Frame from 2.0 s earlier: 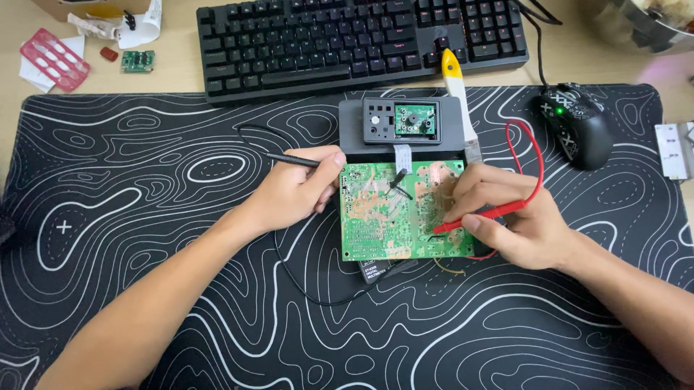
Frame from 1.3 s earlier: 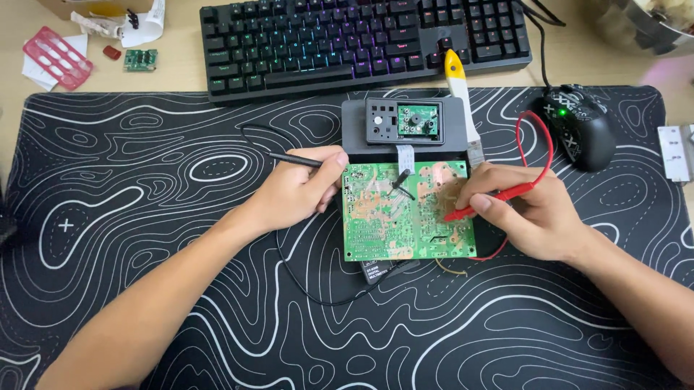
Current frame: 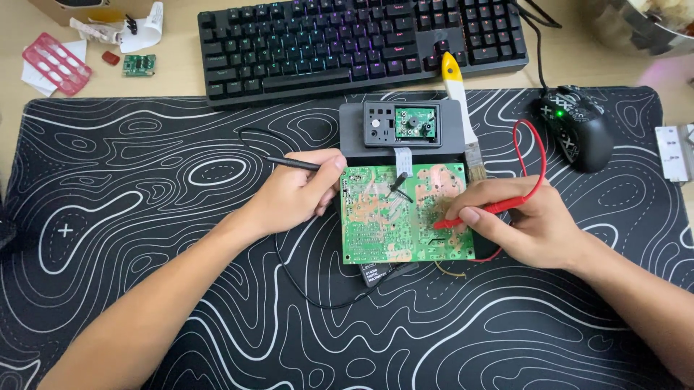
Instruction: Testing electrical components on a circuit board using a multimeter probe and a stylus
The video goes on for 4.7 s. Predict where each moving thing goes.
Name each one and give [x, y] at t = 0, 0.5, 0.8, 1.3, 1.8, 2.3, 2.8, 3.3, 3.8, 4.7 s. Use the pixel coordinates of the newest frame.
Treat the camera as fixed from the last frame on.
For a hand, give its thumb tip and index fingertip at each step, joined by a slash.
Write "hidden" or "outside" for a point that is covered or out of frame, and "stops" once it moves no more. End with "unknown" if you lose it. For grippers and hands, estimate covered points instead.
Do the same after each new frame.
red multimeter probe: [479, 212] [483, 216] [473, 223] [470, 220] [476, 204] [511, 168] [506, 147] [489, 207] [476, 232] [461, 241]
right hand: [464, 213]/[451, 216] [467, 213]/[453, 222] [457, 226]/[444, 232] [456, 223]/[444, 226] [464, 202]/[447, 210] [498, 160]/[482, 169] [495, 138]/[490, 137] [470, 205]/[458, 205] [456, 233]/[446, 231] [439, 238]/[427, 239]

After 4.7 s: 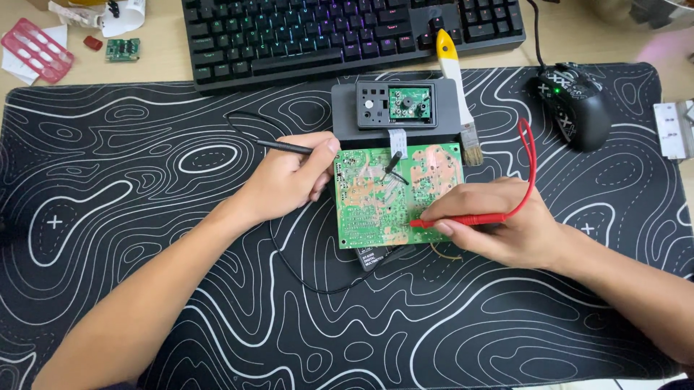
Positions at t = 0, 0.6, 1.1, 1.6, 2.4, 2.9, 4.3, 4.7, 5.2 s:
right hand: [435, 219]/[423, 220] [435, 216]/[419, 215] [433, 214]/[425, 214] [431, 208]/[424, 205] [425, 218]/[417, 211] stops

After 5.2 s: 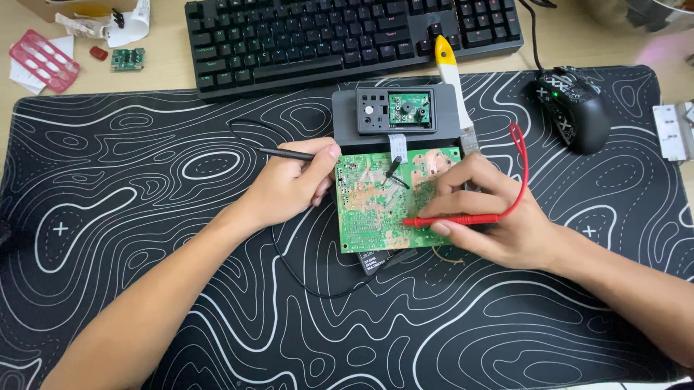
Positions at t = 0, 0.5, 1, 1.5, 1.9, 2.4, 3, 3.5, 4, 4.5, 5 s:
red multimeter probe: [450, 220] [453, 215] [455, 219] [454, 222] [454, 220] [459, 207] [459, 208] [454, 213] [462, 204] [465, 197] [466, 198]
right hand: [431, 222]/[423, 217] [430, 218]/[422, 214] [435, 219]/[424, 217] [438, 223]/[427, 222] [436, 222]/[425, 219] [441, 206]/[433, 209] [439, 206]/[432, 210] [434, 212]/[425, 211] [441, 203]/[434, 204] [446, 192]/[439, 195] [449, 193]/[440, 199]

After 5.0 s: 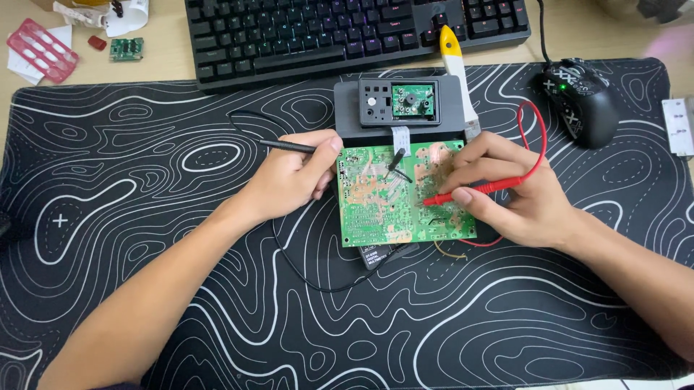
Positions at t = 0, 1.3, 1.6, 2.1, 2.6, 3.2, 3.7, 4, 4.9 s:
red multimeter probe: [471, 192] [461, 207] [462, 207] [474, 189] [468, 200] [467, 206] [471, 207] [469, 212] [461, 220]
right hand: [453, 186]/[443, 192] [440, 208]/[432, 210] [441, 208]/[432, 211] [451, 189]/[443, 190] [450, 198]/[439, 199] [446, 206]/[436, 209] [447, 205]/[437, 210] [445, 212]/[437, 216] [442, 222]/[433, 222]

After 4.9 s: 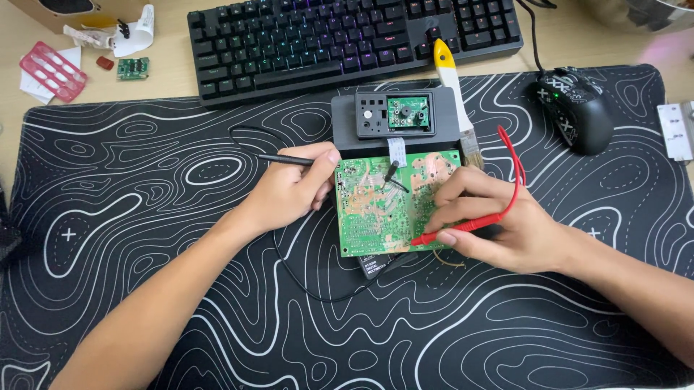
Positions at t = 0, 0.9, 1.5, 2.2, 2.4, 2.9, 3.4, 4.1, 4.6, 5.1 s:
red multimeter probe: [457, 230] [462, 205] [454, 219] [459, 220] [461, 220] [463, 219] [464, 218] [466, 202] [463, 215] [464, 215]
right hand: [438, 232]/[429, 232] [442, 204]/[434, 205] [432, 222]/[424, 219] [440, 221]/[429, 220] [440, 222]/[431, 222] [442, 220]/[434, 222] [442, 219]/[434, 221] [445, 202]/[437, 205] [441, 214]/[433, 216] [443, 214]/[434, 219]

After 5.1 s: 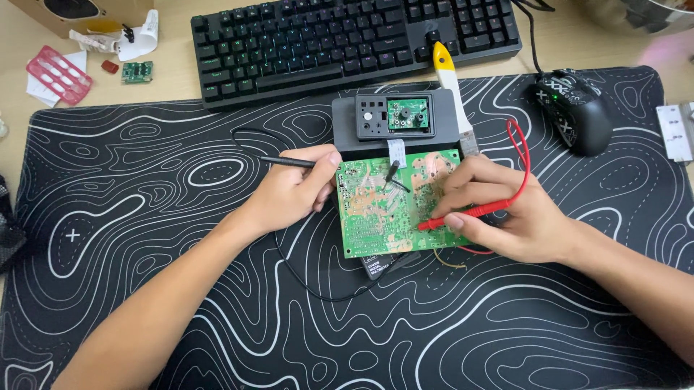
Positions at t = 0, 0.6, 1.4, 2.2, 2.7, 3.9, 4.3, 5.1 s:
red multimeter probe: [463, 214] [465, 208] [456, 219] [462, 203] [472, 199] [464, 210] [461, 217] [502, 154]
left hand: [335, 155]/[341, 187] [336, 156]/[340, 186] [337, 158]/[326, 188] stops
right hand: [442, 214]/[433, 219] [445, 209]/[437, 212] [440, 226]/[425, 217] [446, 209]/[431, 199] [456, 200]/[441, 197] [450, 213]/[436, 211] [445, 221]/[429, 217] [481, 150]/[475, 152]

